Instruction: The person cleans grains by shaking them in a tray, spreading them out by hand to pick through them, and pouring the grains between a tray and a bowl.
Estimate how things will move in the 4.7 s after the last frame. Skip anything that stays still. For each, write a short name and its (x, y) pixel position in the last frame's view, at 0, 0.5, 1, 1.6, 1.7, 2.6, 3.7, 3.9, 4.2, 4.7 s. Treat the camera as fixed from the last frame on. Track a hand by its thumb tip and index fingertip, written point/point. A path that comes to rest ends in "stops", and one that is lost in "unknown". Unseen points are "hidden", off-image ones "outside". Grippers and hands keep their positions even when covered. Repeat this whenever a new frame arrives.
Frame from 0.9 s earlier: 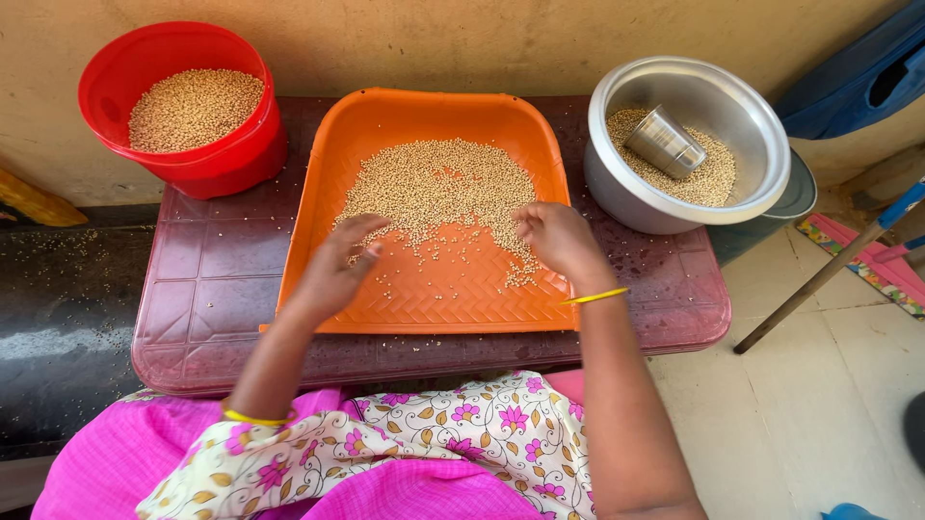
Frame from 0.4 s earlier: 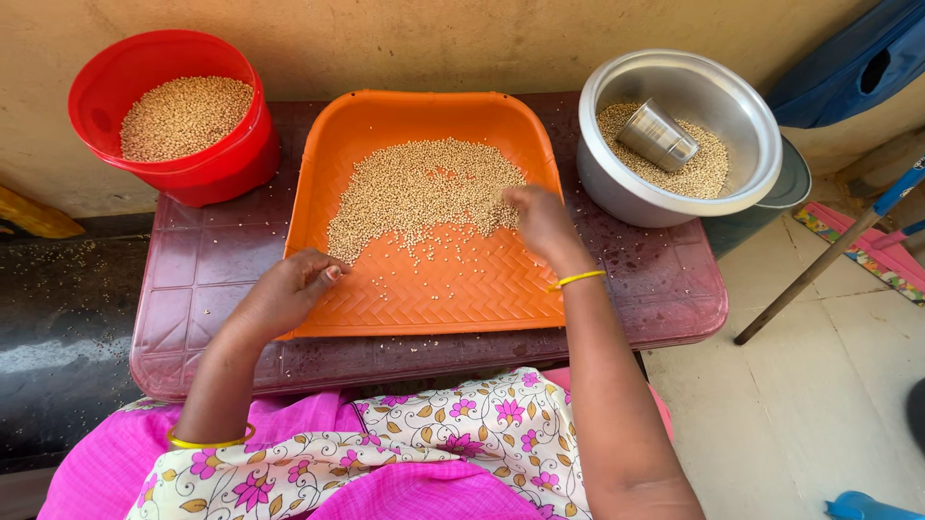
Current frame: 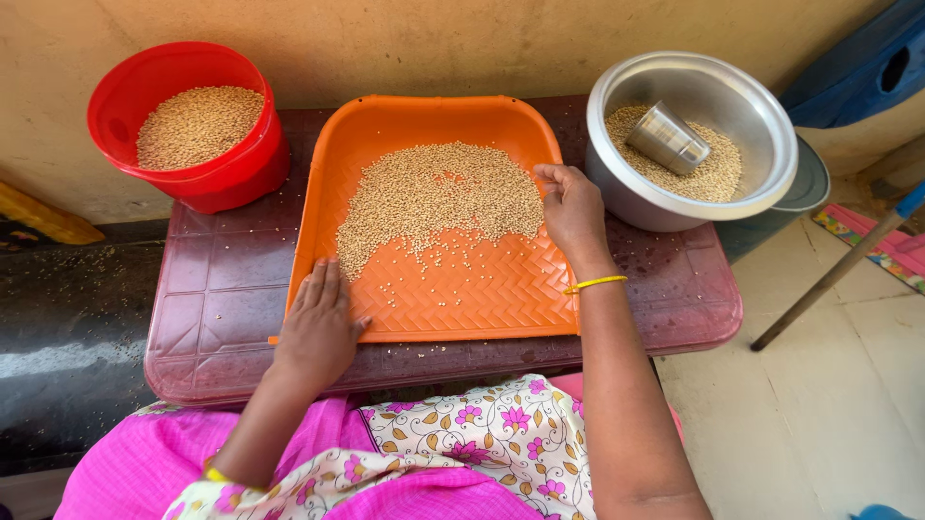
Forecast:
left hand: (369, 317)/(340, 270) (502, 213)/(471, 172) (407, 253)/(375, 210) (326, 258)/(313, 222) (328, 258)/(316, 223) unknown
right hand: (551, 191)/(540, 170) (547, 197)/(532, 177) (523, 209)/(507, 190) (392, 262)/(387, 229) (437, 201)/(433, 181) (416, 316)/(406, 318) (395, 278)/(381, 273) (467, 213)/(459, 199) (528, 179)/(521, 164) (531, 185)/(523, 172)

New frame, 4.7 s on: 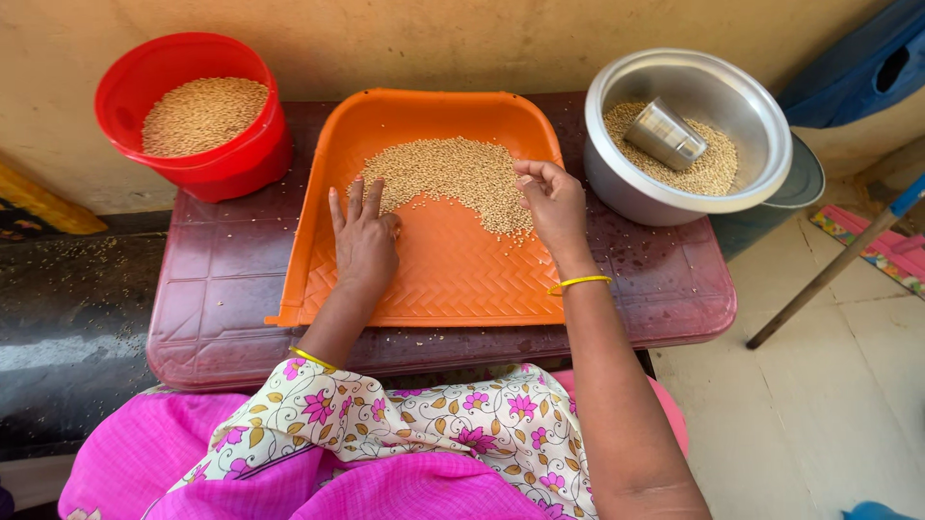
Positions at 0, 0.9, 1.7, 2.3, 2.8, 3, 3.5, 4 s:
orange plastic winnowing tray: (434, 211) (434, 211) (434, 211) (361, 162) (371, 233) (365, 192) (450, 80) (512, 29)
red plastic bucket of grains: (195, 117) (195, 117) (195, 117) (195, 117) (195, 117) (195, 117) (195, 117) (286, 137)
left hand: (390, 234)/(395, 235) (514, 211)/(518, 210) (442, 332)/(453, 339) (419, 268)/(415, 244) (243, 273)/(283, 262) (154, 195)/(220, 190) (210, 116)/(236, 110) (272, 167)/(273, 153)
right hand: (525, 179)/(517, 167) (600, 142)/(591, 132) (541, 212)/(548, 201) (508, 229)/(490, 224) (512, 229)/(495, 226) (508, 228)/(499, 221) (566, 183)/(566, 181) (600, 168)/(599, 160)

